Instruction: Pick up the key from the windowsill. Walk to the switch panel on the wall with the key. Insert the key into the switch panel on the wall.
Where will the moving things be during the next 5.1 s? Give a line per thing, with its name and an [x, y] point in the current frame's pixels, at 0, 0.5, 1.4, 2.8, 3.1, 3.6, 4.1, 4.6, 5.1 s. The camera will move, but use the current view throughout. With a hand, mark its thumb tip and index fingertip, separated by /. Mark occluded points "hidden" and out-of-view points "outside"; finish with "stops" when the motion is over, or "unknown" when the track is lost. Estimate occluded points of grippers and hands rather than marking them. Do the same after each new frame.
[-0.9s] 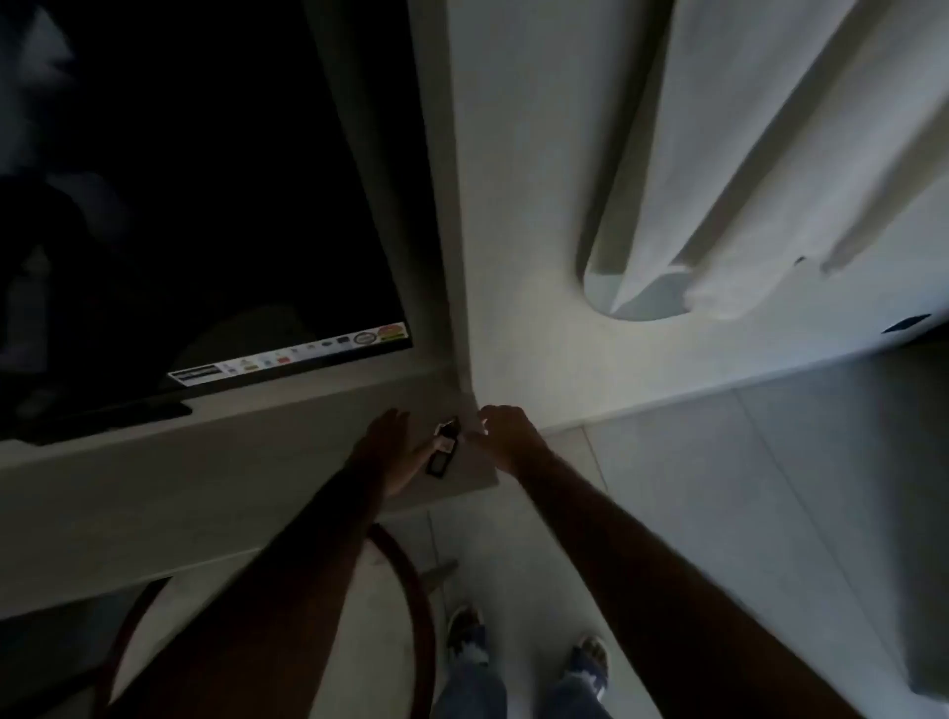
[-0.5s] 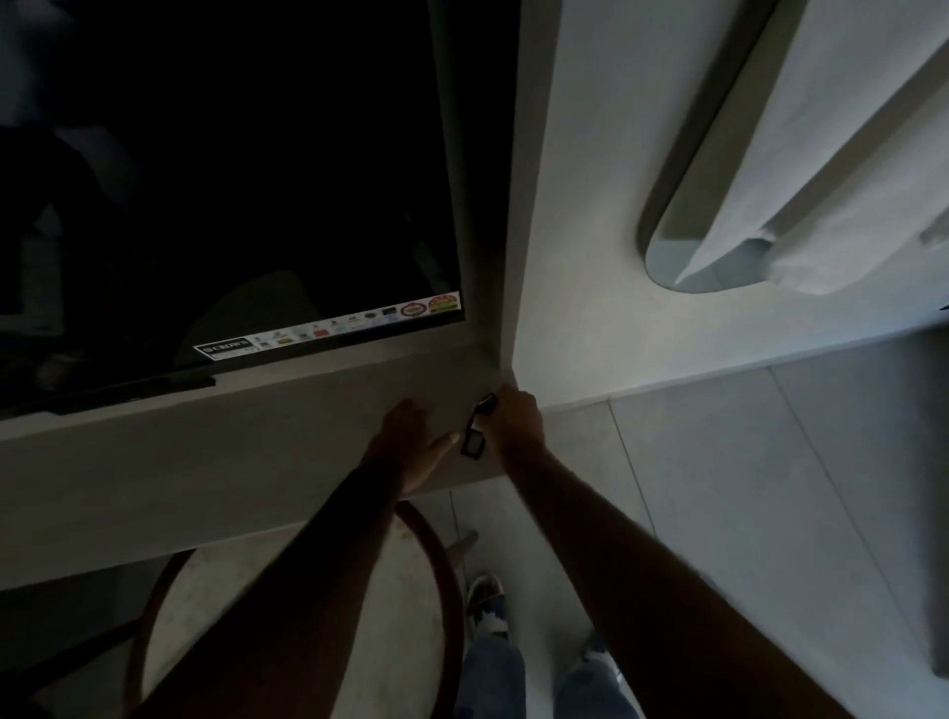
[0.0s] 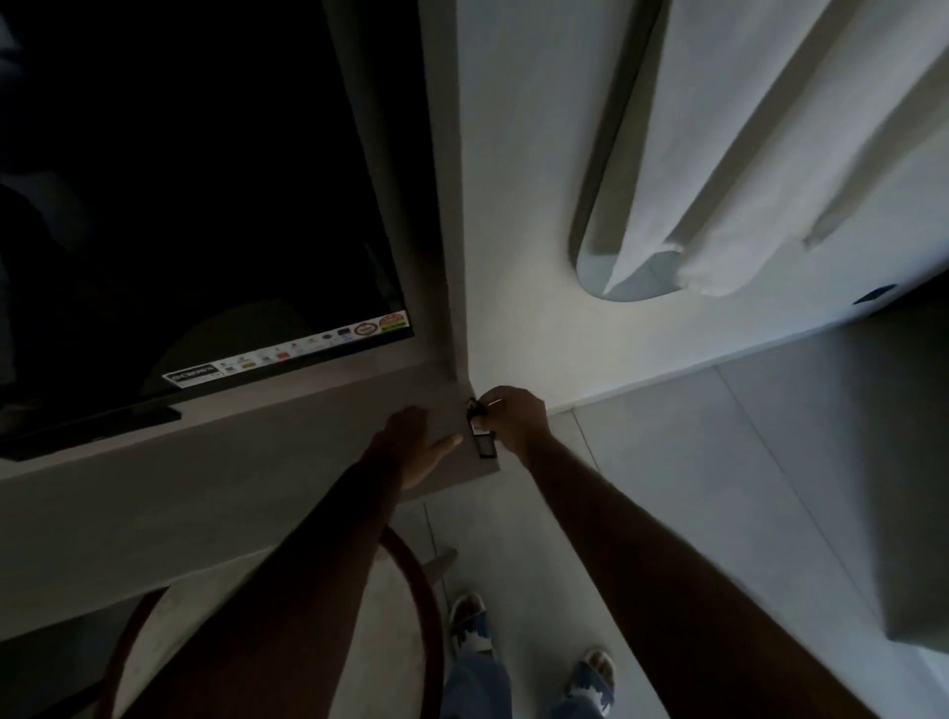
key with black tag fob: [480, 427] [690, 368] hidden hidden hidden outside outside outside outside
left hand: [464, 434]/[426, 416] [645, 369]/[602, 333] outside unknown
right hand: [475, 427]/[480, 413] [679, 374]/[689, 356] unknown

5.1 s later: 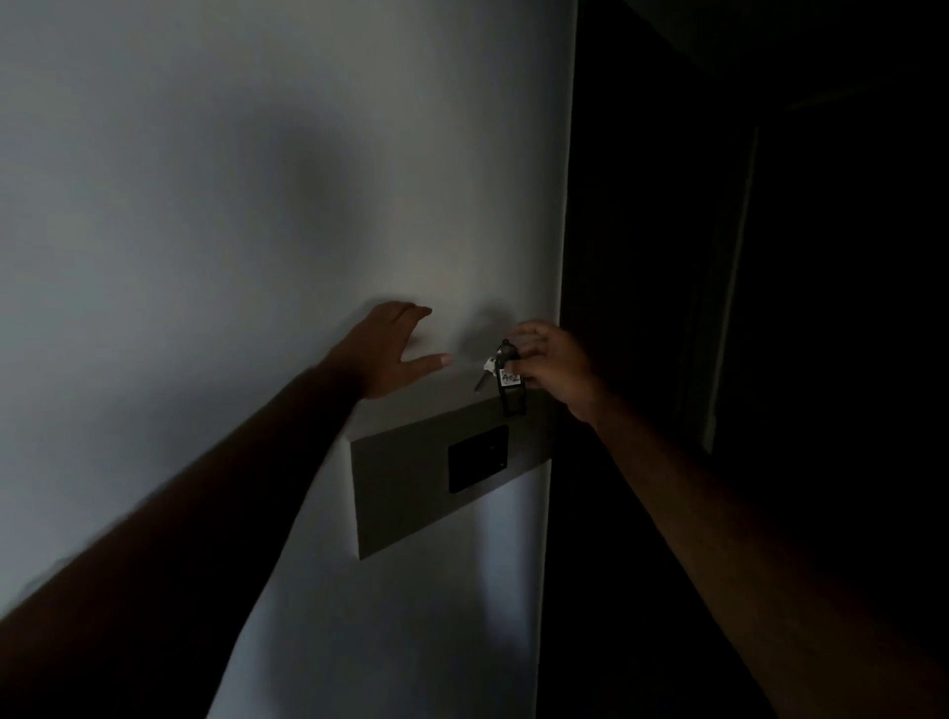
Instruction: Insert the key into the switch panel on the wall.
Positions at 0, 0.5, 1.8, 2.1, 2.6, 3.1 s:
key with black tag fob: [509, 377] [530, 359] [505, 394] [502, 417] [492, 433] [496, 439]
left hand: [449, 360]/[421, 315] [481, 351]/[448, 309] [469, 357]/[427, 318] [474, 357]/[437, 311] [467, 363]/[434, 313] [464, 363]/[432, 315]
right hand: [508, 374]/[506, 340] [527, 354]/[524, 331] [505, 388]/[502, 376] [504, 412]/[498, 400] [498, 427]/[485, 411] [500, 431]/[488, 413]

